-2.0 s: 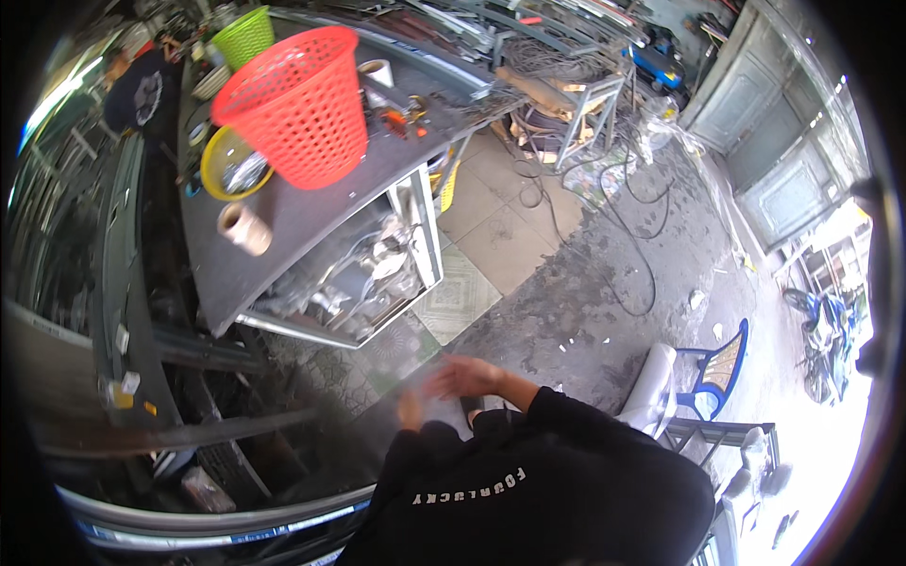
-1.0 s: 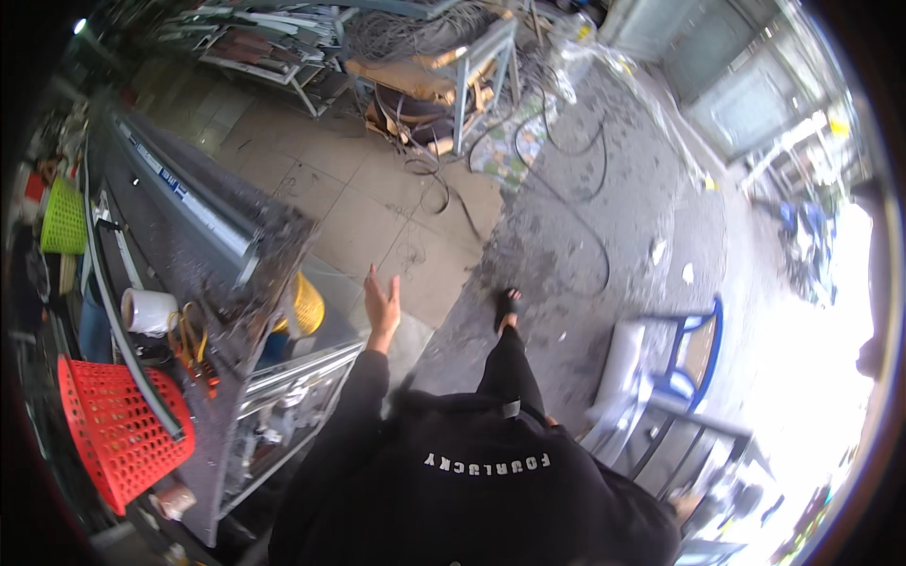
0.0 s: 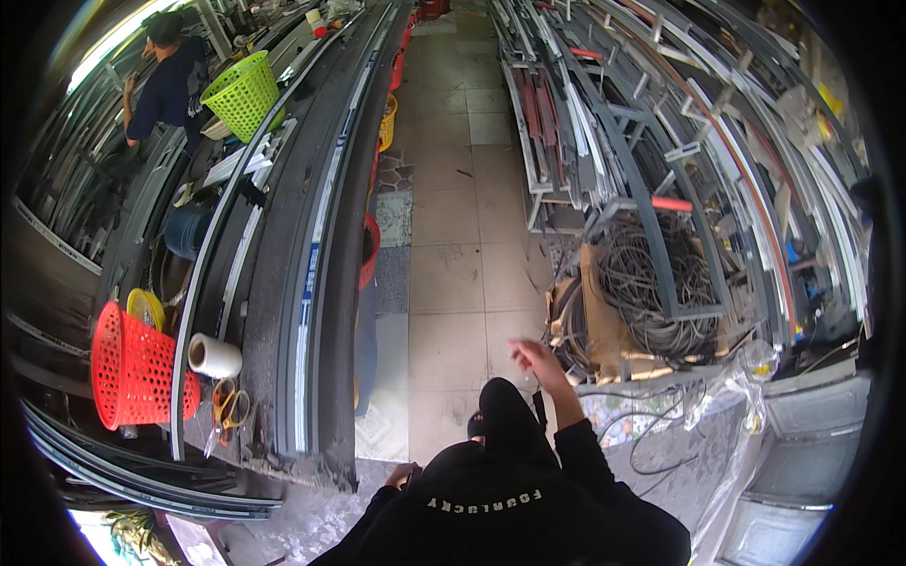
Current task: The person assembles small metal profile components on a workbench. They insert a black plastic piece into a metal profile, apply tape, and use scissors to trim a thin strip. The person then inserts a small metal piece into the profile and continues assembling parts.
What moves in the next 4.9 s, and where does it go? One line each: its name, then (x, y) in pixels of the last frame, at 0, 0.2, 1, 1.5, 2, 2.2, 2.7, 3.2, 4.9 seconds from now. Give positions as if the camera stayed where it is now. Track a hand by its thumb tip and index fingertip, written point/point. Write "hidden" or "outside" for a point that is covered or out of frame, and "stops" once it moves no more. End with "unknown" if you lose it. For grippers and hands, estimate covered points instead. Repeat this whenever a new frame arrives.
left hand: (422, 470)/(420, 470) (435, 434)/(434, 438) (422, 249)/(418, 251) (437, 128)/(437, 133) (427, 112)/(428, 118) (434, 96)/(434, 102) (450, 72)/(450, 77) (469, 80)/(478, 86) (512, 148)/(505, 152)
right hand: (525, 351)/(513, 352) (565, 230)/(530, 246) outside (489, 71)/(499, 77) (453, 15)/(455, 16) (448, 19)/(451, 23) (468, 50)/(471, 55) (452, 49)/(455, 53) (412, 169)/(413, 174)

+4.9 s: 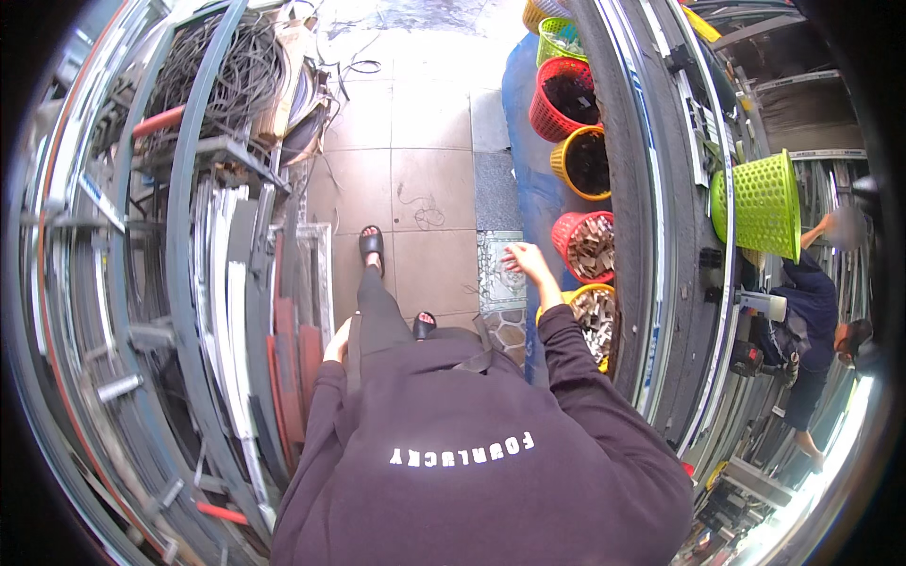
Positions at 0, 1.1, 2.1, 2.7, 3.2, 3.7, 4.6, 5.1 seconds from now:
black plastic end piece: hidden hidden (519, 80) hidden hidden (462, 166) (419, 384) (414, 499)
left hand: (351, 317)/(362, 320) (331, 139)/(328, 147) (493, 29)/(489, 44) (391, 26)/(387, 37) (370, 31)/(361, 34) (441, 88)/(441, 92) (481, 322)/(477, 309) (448, 487)/(444, 478)
right hand: (507, 245)/(503, 250) (543, 104)/(539, 106) (528, 72)/(521, 82) (550, 141)/(545, 149) (541, 147)/(534, 152) (482, 181)/(471, 171) (431, 401)/(434, 388) (420, 505)/(423, 501)

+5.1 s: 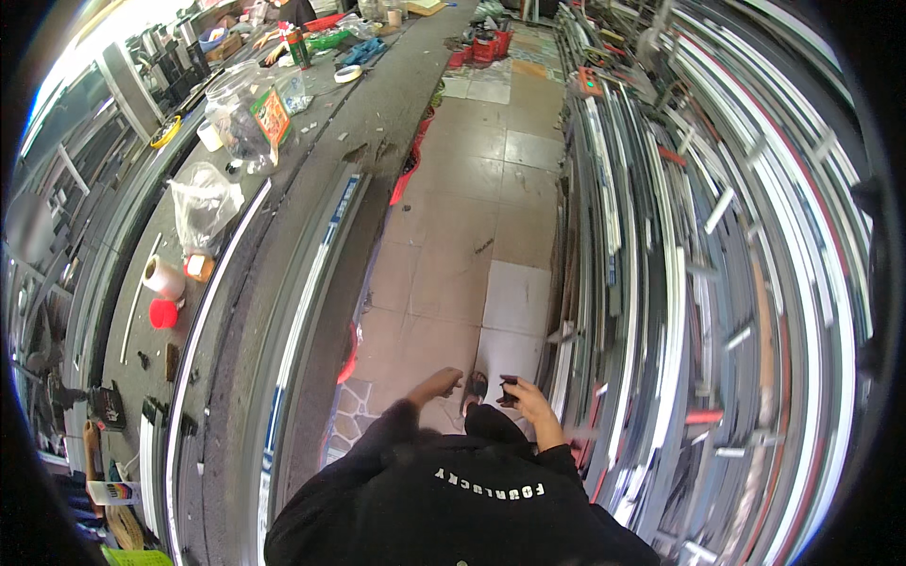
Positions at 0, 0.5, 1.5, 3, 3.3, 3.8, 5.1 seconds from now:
black plastic end piece: (508, 392) (466, 178) (362, 105) (346, 121) (352, 131) (352, 128) (358, 147)
black plastic end piece: hidden (394, 199) (344, 134) stops
long grey metal profile with blue label: (273, 417) (273, 417) (273, 417) (291, 466) (296, 465) (299, 469) (302, 458)
left hand: (463, 371)/(464, 372) (392, 196)/(396, 199) (369, 196)/(334, 191) (359, 218)/(341, 207) (362, 216)/(341, 208) (362, 206)/(341, 201) (370, 209)/(348, 199)
right hand: (506, 382)/(500, 378) (472, 196)/(463, 193) (379, 132)/(368, 139) (363, 158)/(347, 167) (370, 174)/(351, 174) (372, 173)/(355, 169) (337, 148)/(310, 170)

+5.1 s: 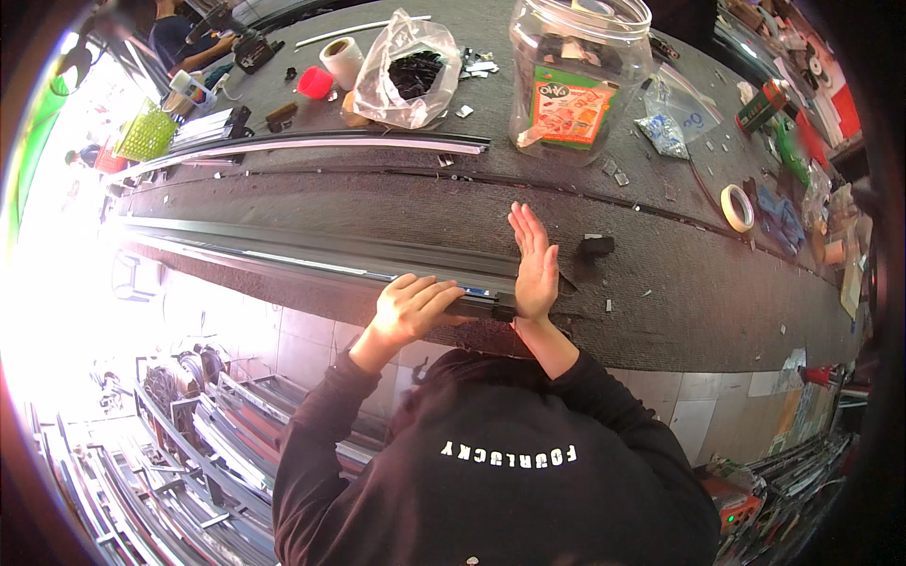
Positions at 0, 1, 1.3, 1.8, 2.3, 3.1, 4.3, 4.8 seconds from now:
black plastic end piece: (504, 308) (494, 313) (498, 313) (503, 312) (503, 312) (503, 312) (514, 324) (512, 330)
small roll of white plastic film: (341, 61) (341, 61) (354, 66) (463, 15) (664, 360) (665, 308) (660, 292) (660, 292)
long grey metal profile with blue label: (255, 256) (253, 262) (228, 255) (228, 255) (228, 255) (228, 255) (232, 265) (230, 271)
left hand: (459, 316)/(457, 289) (467, 316)/(488, 293) (487, 330)/(501, 305) (480, 327)/(498, 299) (448, 318)/(466, 285) (444, 323)/(461, 297) (464, 335)/(480, 306) (480, 304)/(488, 252)
right hand: (557, 246)/(523, 207) (412, 132)/(415, 116) (345, 78)/(346, 42) (474, 72)/(542, 13) (648, 387)/(651, 352) (655, 315)/(690, 310) (544, 246)/(500, 233) (585, 264)/(547, 240)

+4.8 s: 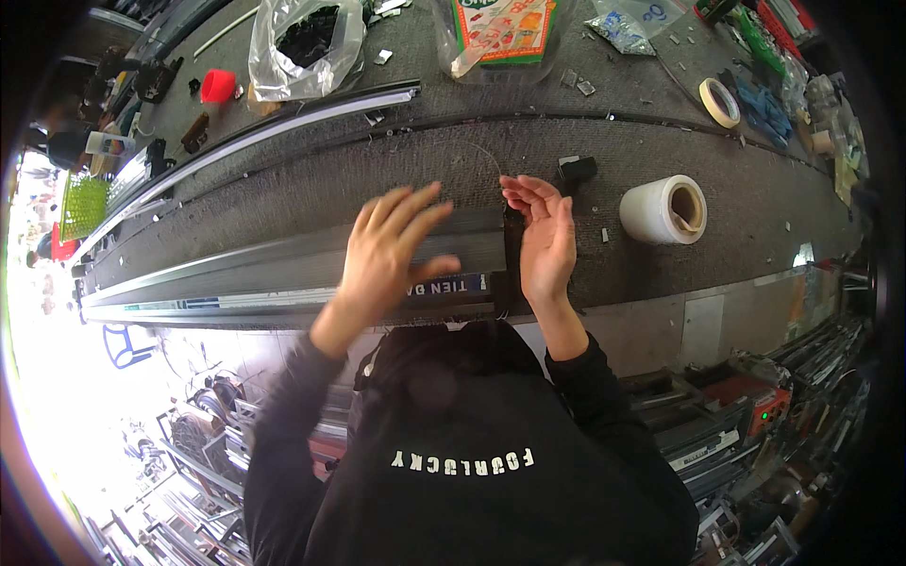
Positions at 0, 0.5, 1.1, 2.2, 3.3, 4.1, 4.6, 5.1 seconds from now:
black plastic end piece: (576, 171) (576, 171) (576, 171) (236, 361) (133, 366) (85, 333) (79, 304) (79, 305)
small roll of white plastic film: (662, 211) (662, 211) (662, 211) (379, 163) (105, 304) (84, 284) stops
long plain grey metal profile: (198, 283) (213, 287) (214, 285) (305, 153) (305, 153) (305, 153) (305, 153) (69, 303)
left hand: (457, 269)/(451, 209) (472, 241)/(475, 190) (468, 228)/(477, 187) (258, 380)/(240, 353) (134, 362)/(134, 359) (83, 335)/(85, 328) (78, 304)/(81, 295) (77, 305)/(85, 292)
right hand: (567, 196)/(516, 177) (549, 226)/(504, 186) (555, 210)/(557, 174) (391, 157)/(400, 120) (91, 303)/(98, 292) (81, 288)/(74, 275) (76, 283)/(71, 277) (89, 293)/(91, 296)

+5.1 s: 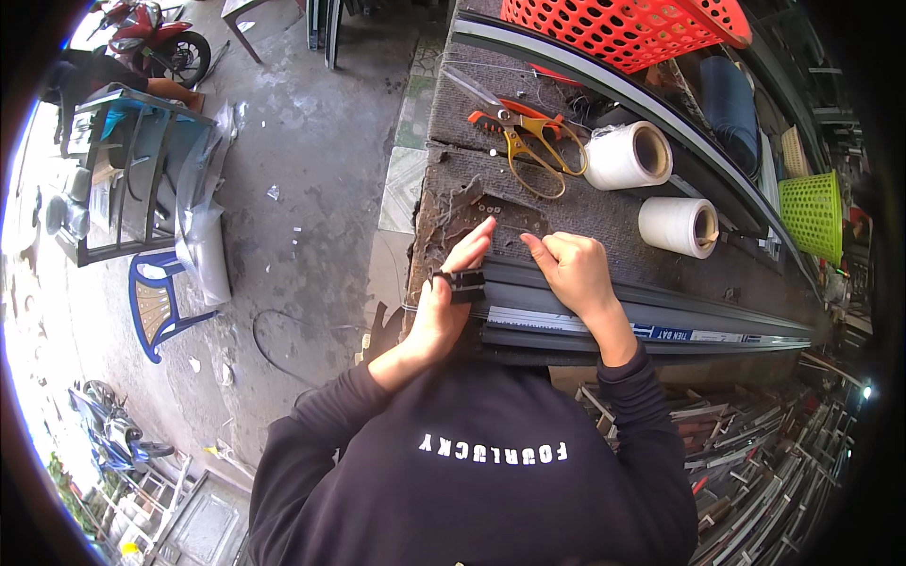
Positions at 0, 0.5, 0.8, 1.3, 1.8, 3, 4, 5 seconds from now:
black plastic end piece: (460, 286) (459, 279) (462, 279) (388, 250) (435, 293) (470, 295) (477, 291) (486, 296)
long grey metal profile with blue label: (715, 341) (715, 341) (715, 341) (702, 343) (715, 333) (710, 325) (709, 323) (717, 323)
long plain grey metal profile: (715, 318) (702, 290) (691, 289) (700, 307) stops
left hand: (425, 276)/(487, 226) (423, 267)/(491, 251) (431, 267)/(494, 251) (371, 236)/(383, 228) (440, 319)/(439, 276) (472, 323)/(467, 275) (478, 309)/(475, 275) (482, 315)/(491, 281)
right hand: (525, 241)/(552, 262) (522, 233)/(544, 262) (520, 234)/(543, 261) (508, 350)/(527, 302) (523, 339)/(535, 303) (526, 320)/(555, 297) stops

